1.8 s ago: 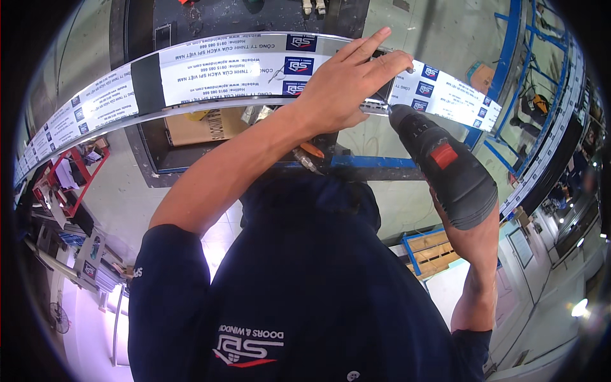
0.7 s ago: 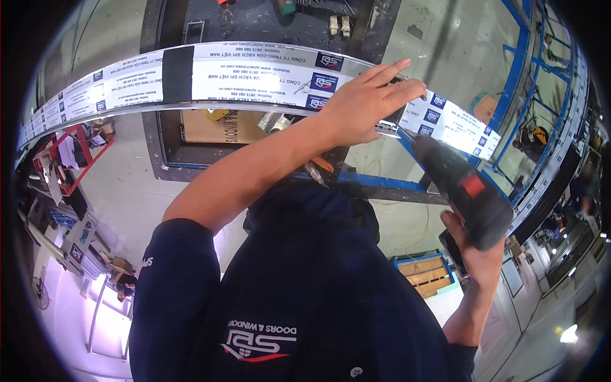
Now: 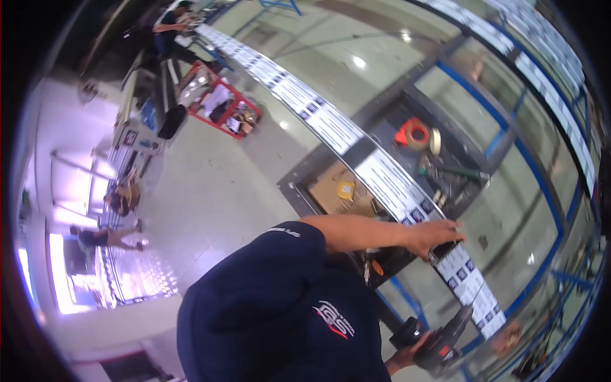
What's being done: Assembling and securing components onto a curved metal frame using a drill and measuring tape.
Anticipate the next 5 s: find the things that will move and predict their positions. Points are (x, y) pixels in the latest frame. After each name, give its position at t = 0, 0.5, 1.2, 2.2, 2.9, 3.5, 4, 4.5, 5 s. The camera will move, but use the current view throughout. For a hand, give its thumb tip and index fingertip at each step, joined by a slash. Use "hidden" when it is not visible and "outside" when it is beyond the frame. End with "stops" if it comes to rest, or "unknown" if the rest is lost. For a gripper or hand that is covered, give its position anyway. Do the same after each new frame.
black and red cordless drill: (439, 344) (432, 333) (432, 340) (417, 335) (416, 330) (415, 328) (417, 329) (376, 311) (379, 278)
small metal driver bit: hidden hidden hidden hidden hidden hidden (461, 233) (443, 164) hidden
left hand: (431, 262)/(462, 239) (428, 259)/(462, 236) (428, 258)/(463, 234) (427, 256)/(463, 237) (423, 255)/(460, 233) (432, 260)/(460, 231) (455, 235)/(460, 230) (440, 177)/(443, 179) (334, 219)/(334, 216)
right hand: (435, 312)/(447, 305) (442, 273)/(453, 265) (424, 283)/(434, 276) (406, 328)/(414, 326) (408, 325)/(411, 323) (407, 324)/(410, 322) (408, 326)/(413, 322) (375, 327)/(387, 316) (378, 297)/(388, 283)

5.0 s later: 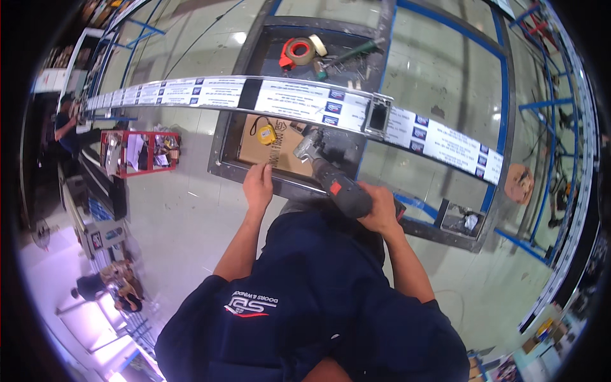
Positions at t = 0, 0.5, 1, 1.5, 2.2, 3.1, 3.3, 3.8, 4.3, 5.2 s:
black and red cordless drill: (344, 190) (395, 199) (417, 196) (419, 202) (297, 180) (262, 150) stops
yellow tape measure: (266, 135) (266, 135) (266, 135) (266, 135) (268, 139) (240, 178) (259, 178) (329, 185) (340, 189) (478, 231)
left hand: (269, 166)/(267, 164) (284, 160)/(281, 161) (284, 161)/(280, 158) (282, 161)/(278, 163) (275, 146)/(275, 139) (235, 171)/(243, 170) (257, 169)/(266, 168) (327, 180)/(329, 186) (348, 190)/(347, 192) (270, 148)/(276, 153)
right hand: (352, 206)/(352, 186) (392, 218)/(406, 206) (408, 204)/(415, 199) (412, 219)/(420, 208) (306, 199)/(309, 180) (270, 161)/(267, 147) (264, 187)/(259, 163) (321, 189)/(323, 167) (341, 196)/(335, 184) (472, 234)/(470, 222)

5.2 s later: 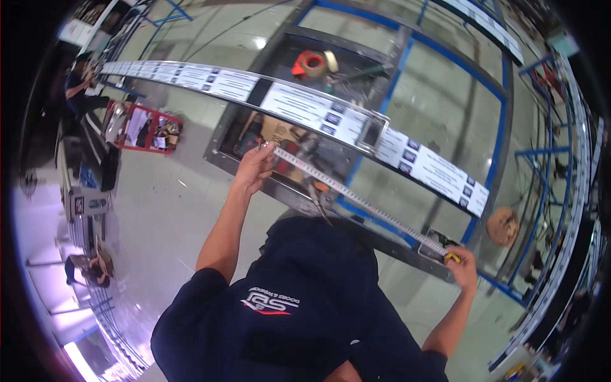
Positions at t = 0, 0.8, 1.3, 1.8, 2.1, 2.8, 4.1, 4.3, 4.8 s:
yellow tape measure: (454, 257) (511, 228) (509, 221) (506, 215) (506, 216) (507, 215) (504, 228) (505, 240) (490, 233)
left hand: (270, 144)/(274, 149) (321, 163)/(316, 165) (372, 146)/(346, 138) (372, 141)/(350, 136) (364, 138)/(339, 134) (365, 138)/(340, 133) (372, 143)/(346, 136) (374, 133)/(351, 129) (374, 133)/(355, 125)
right hand: (448, 264)/(448, 253) (506, 233)/(506, 224) (505, 226)/(505, 217) (501, 219)/(502, 211) (500, 219)/(500, 211) (500, 216)/(501, 209) (501, 230)/(503, 220) (500, 240)/(506, 227) (483, 233)/(496, 216)

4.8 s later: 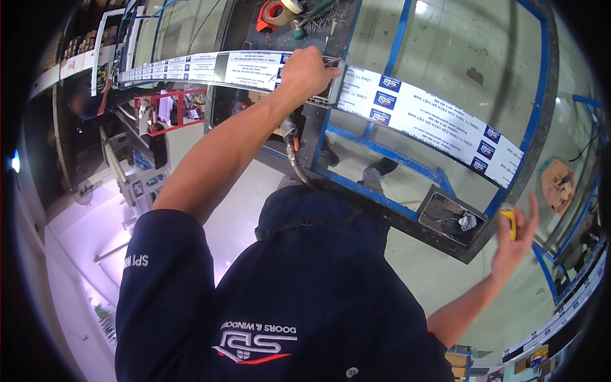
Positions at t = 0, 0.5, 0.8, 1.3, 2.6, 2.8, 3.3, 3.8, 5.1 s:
black and red cordless drill: (243, 103) (243, 103) (243, 103) (243, 103) (212, 131) (219, 154) (219, 176) (256, 168) (249, 173)
yellow tape measure: (510, 223) (370, 220) (291, 171) (254, 102) (256, 96) stops
green mallet: (313, 15) (313, 15) (313, 15) (313, 15) (313, 15) (313, 15) (313, 15) (325, 16) (328, 89)
left hand: (339, 75)/(315, 71) (315, 89)/(304, 95) (258, 145)/(261, 153) (227, 149)/(234, 146) (195, 123)/(200, 122) (224, 107)/(225, 99) (225, 188)/(238, 170) (235, 186)/(252, 167) (238, 189)/(253, 166)
right hand: (503, 216)/(528, 195) (380, 213)/(378, 188) (294, 172)/(303, 153) (258, 107)/(260, 92) (235, 148)/(240, 133) (242, 161)/(242, 146) (234, 181)/(235, 159) (319, 18)/(321, 14) (338, 113)/(347, 102)

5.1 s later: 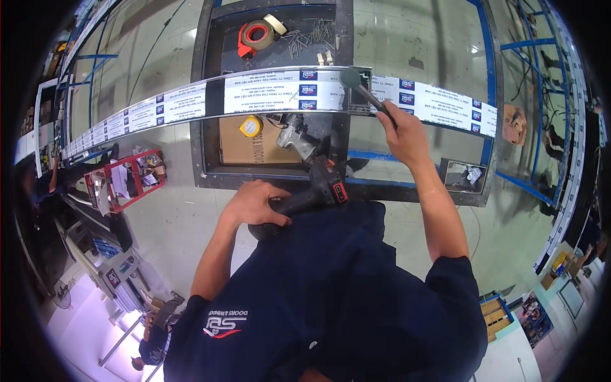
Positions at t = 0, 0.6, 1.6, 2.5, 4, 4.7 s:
black and red cordless drill: (301, 201) (300, 200) (301, 204) (295, 193) (322, 190) (395, 202)
green mallet: (367, 95) (395, 112) (235, 134) (260, 149) stops
small metal driver bit: hidden hidden hidden hidden (293, 39) (366, 67)
left hand: (287, 224)/(287, 197) (287, 222)/(288, 196) (288, 218)/(289, 200) (280, 208)/(283, 190) (300, 56)/(306, 53) (359, 69)/(361, 62)
right hand: (383, 114)/(385, 103) (402, 136)/(405, 124) (246, 150)/(243, 138) (368, 77)/(378, 86) (329, 215)/(329, 196) (383, 221)/(393, 211)

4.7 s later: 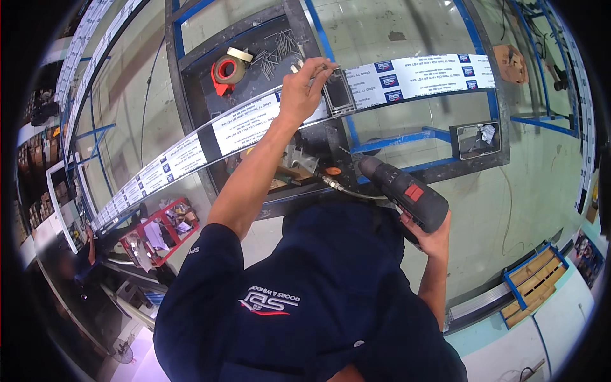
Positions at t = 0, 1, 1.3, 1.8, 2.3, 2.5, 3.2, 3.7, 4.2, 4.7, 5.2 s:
black and red cordless drill: (409, 193) (457, 144) (453, 139) (439, 134) (409, 113) (408, 118) (397, 107) (411, 112) (430, 118) (425, 116) (422, 114)
small metal driver bit: (334, 66) (339, 72) (342, 74) (353, 76) (357, 74) stops
left hand: (328, 71)/(327, 63) (340, 84)/(338, 66) (355, 125)/(341, 69) (349, 117)/(346, 71) stops
right hand: (401, 216)/(409, 203) (437, 173)/(445, 160) (445, 172)/(448, 156) (442, 173)/(451, 142) (414, 150)/(421, 125) (415, 150)/(419, 124) (404, 138)/(404, 120) (417, 152)/(422, 116) (436, 160)/(442, 119) (432, 148)/(427, 127) (429, 141)/(418, 127)

